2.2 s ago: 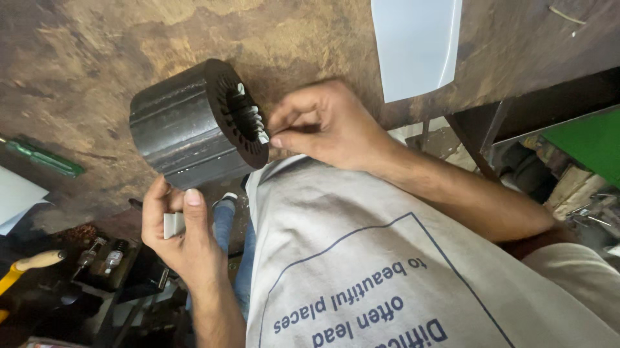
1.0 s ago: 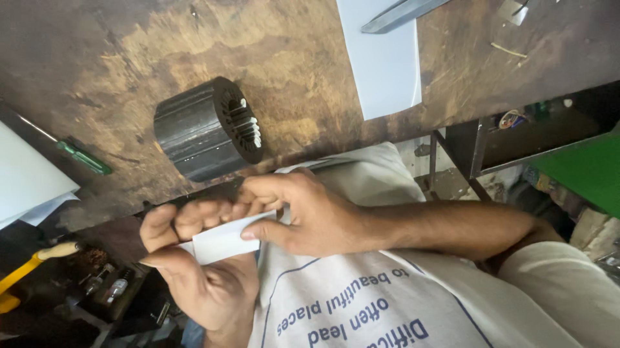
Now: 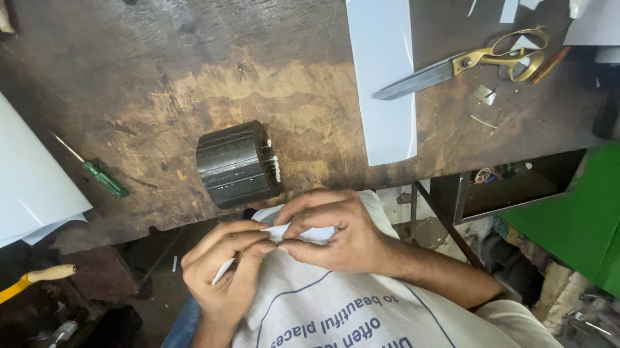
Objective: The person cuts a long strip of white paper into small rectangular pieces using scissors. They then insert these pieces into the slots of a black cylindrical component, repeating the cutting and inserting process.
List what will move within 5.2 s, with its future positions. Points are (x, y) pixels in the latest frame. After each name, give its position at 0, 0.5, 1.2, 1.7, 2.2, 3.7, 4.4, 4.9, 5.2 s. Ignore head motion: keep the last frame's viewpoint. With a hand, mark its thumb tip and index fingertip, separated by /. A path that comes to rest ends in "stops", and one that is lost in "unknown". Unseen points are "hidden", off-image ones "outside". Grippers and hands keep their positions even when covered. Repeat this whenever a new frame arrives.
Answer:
black cylindrical slotted stator: (238, 164) (238, 164) (238, 164) (238, 164) (238, 164) (244, 157) (257, 150) (242, 156) (242, 156)
small white paper piece: (298, 233) (310, 178) (299, 177) (296, 180) (296, 180) (276, 166) (286, 165) (282, 172) (282, 172)
small white paper piece: (223, 271) hidden hidden hidden hidden hidden hidden hidden (255, 256)
small white paper piece: hidden (184, 251) (173, 227) (179, 223) (188, 224) hidden hidden hidden hidden
left hand: (269, 239)/(263, 234) (218, 220)/(197, 200) (186, 199)/(195, 191) (191, 197)/(202, 191) (204, 200)/(210, 193) (235, 208)/(213, 174) (238, 208)/(213, 180) (189, 227)/(186, 198) (166, 319)/(247, 237)
right hand: (289, 248)/(288, 237) (299, 184)/(300, 180) (287, 178)/(292, 177) (286, 179)/(293, 181) (287, 181)/(293, 181) (292, 171)/(295, 127) (318, 163)/(320, 136) (307, 174)/(303, 148) (281, 262)/(271, 237)

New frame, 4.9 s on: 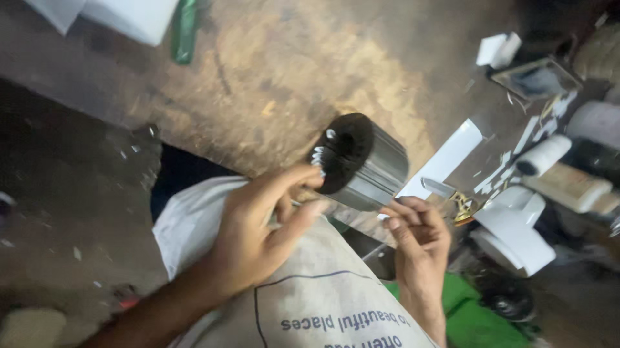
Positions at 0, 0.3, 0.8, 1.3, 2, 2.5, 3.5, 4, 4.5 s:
black cylindrical slotted stator: (358, 161) (358, 161) (358, 161) (358, 161) (358, 161) (358, 161) (358, 161) (358, 161) (346, 164)
small white paper piece: hidden (423, 290) (401, 262) (409, 249) (383, 262) (382, 269) (360, 199) (359, 196) (359, 202)
small white paper piece: hidden hidden hidden hidden (353, 272) (346, 278) (317, 227) (290, 205) (264, 200)
left hand: (319, 209)/(314, 169) outside/(461, 280) (398, 255)/(398, 243) (403, 262)/(412, 240) (370, 263)/(375, 253) (364, 267)/(365, 261) (334, 218)/(320, 200) (310, 193)/(304, 182) (295, 198)/(290, 173)
right hand: (392, 217)/(402, 196) (372, 289)/(388, 266) (390, 275)/(407, 261) (410, 249)/(413, 243) (377, 273)/(393, 265) (372, 281)/(383, 272) (351, 197)/(359, 198) (350, 200)/(353, 199) (359, 213)/(358, 206)

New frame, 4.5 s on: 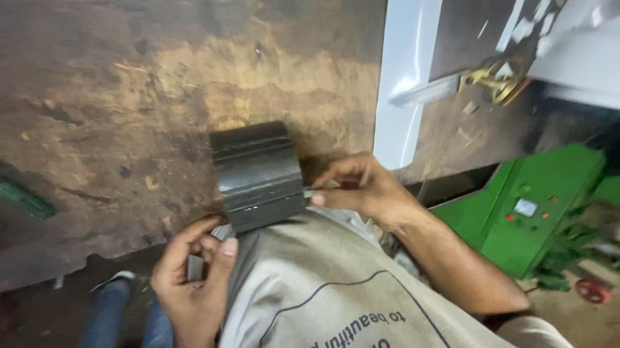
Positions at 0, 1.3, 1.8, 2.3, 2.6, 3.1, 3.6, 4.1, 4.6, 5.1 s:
black cylindrical slotted stator: (258, 176) (258, 166) (228, 183) (264, 181) (272, 189) (171, 218) stops
long white paper strip: (406, 77) (406, 77) (406, 77) (406, 77) (406, 77) (406, 77) (408, 101) (277, 148) (285, 154) (281, 140)
small white paper piece: (312, 191) (269, 189) (243, 203) hidden hidden hidden hidden hidden hidden hidden
small white paper piece: (197, 266) hidden hidden hidden outside (346, 329) (333, 276) (324, 247) (307, 207) (305, 205)
left hand: (233, 239)/(215, 219) (240, 230)/(204, 199) (226, 234)/(171, 201) (282, 257)/(217, 250) (297, 322)/(259, 341) (355, 313)/(318, 318) (341, 273)/(315, 269) (316, 251)/(313, 242) (298, 210)/(290, 208) (294, 210)/(285, 210)
right hand: (317, 203)/(315, 195) (331, 185)/(325, 155) (312, 199)/(309, 153) (317, 228)/(301, 112) (298, 213)/(287, 125) (262, 201)/(218, 149) (406, 173)/(394, 158) (293, 214)/(267, 207) (308, 205)/(276, 218) (340, 206)/(321, 203)

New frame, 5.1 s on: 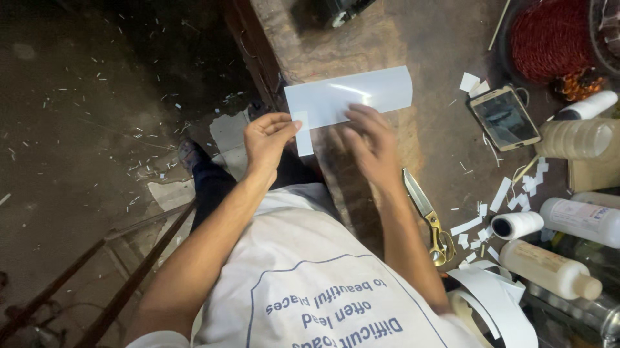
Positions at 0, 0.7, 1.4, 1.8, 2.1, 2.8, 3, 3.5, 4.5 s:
gold-handled scissors: (430, 218) (432, 220) (357, 198) (329, 156) (327, 157) (327, 154) (328, 153) (328, 156) (324, 149)
small white paper piece: (303, 133) (311, 126) (314, 127) (318, 133) (317, 133) (316, 132) (313, 117) (313, 118) (309, 112)
left hand: (298, 124)/(294, 119) (304, 114)/(298, 109) (307, 112)/(304, 108) (309, 118)/(306, 113) (308, 117)/(306, 113) (309, 115)/(306, 110) (306, 100)/(302, 91) (306, 102)/(303, 95) (302, 98)/(300, 90)
right hand: (348, 132)/(346, 115) (437, 259)/(449, 229) (397, 225)/(364, 230) (353, 183)/(333, 197) (331, 187)/(332, 197) (321, 189)/(333, 199) (323, 190)/(334, 199) (320, 191)/(334, 201) (317, 182)/(329, 193)

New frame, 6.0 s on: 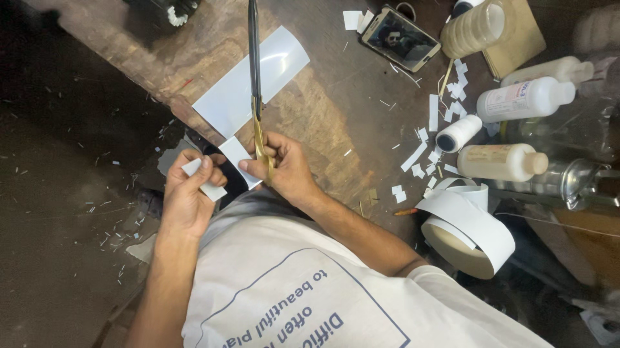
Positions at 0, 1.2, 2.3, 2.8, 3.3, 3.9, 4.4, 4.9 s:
long white paper strip: (252, 82) (252, 82) (214, 96) (233, 84) (232, 86) (234, 87) (235, 90) (241, 93)
gold-handled scissors: (257, 102) (260, 155) (281, 166) (246, 157) (242, 155) (245, 156) (247, 159) (241, 153)
small white paper piece: (204, 180) (162, 178) (159, 165) (175, 148) (177, 150) (173, 148) (167, 140) (168, 141)
small white paper piece: (240, 161) (195, 170) (199, 145) (217, 134) (217, 137) (214, 133) (205, 122) (207, 125)
left hand: (206, 157)/(204, 161) (187, 164)/(182, 157) (187, 140)/(180, 133) (202, 125)/(196, 118) (202, 128)/(196, 121) (198, 123)/(187, 113) (189, 114)/(180, 107) (191, 116)/(184, 109)
right hand: (242, 164)/(250, 155) (269, 194)/(275, 195) (321, 183)/(306, 201) (278, 179)/(274, 196) (258, 187)/(272, 197) (259, 190)/(276, 198) (266, 186)/(275, 198) (258, 183)/(272, 193)

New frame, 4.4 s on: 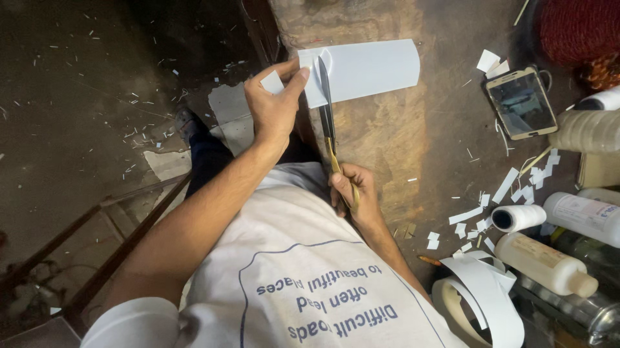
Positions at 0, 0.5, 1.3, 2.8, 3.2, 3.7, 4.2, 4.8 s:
long white paper strip: (358, 72) (362, 76) (362, 76) (367, 88) stops
gold-handled scissors: (329, 138) (328, 130) (328, 131) (353, 77) (363, 85) (379, 91) (344, 80) (371, 110)
small white paper piece: (272, 83) (272, 85) (274, 83) (285, 113) (283, 119) (292, 135) (297, 155) (306, 132)
small white paper piece: (314, 85) (314, 89) (314, 88) (315, 139) (323, 138) (336, 138) (316, 136) (322, 138)
small white paper piece: hidden hidden hidden (309, 116) (301, 119) (297, 131) (300, 152) (308, 130)
left hand: (306, 71)/(300, 60) (307, 74)/(303, 63) (309, 75)/(306, 68) (313, 108)/(326, 107) (290, 98)/(305, 97) (309, 130)/(317, 122) (315, 156)/(331, 138) (324, 129)/(326, 120)
right hand: (334, 172)/(332, 187) (329, 166)/(332, 181) (321, 168)/(331, 181) (308, 138)/(326, 128) (319, 142)/(335, 138) (331, 140)/(345, 137) (317, 139)/(326, 130) (344, 156)/(348, 156)

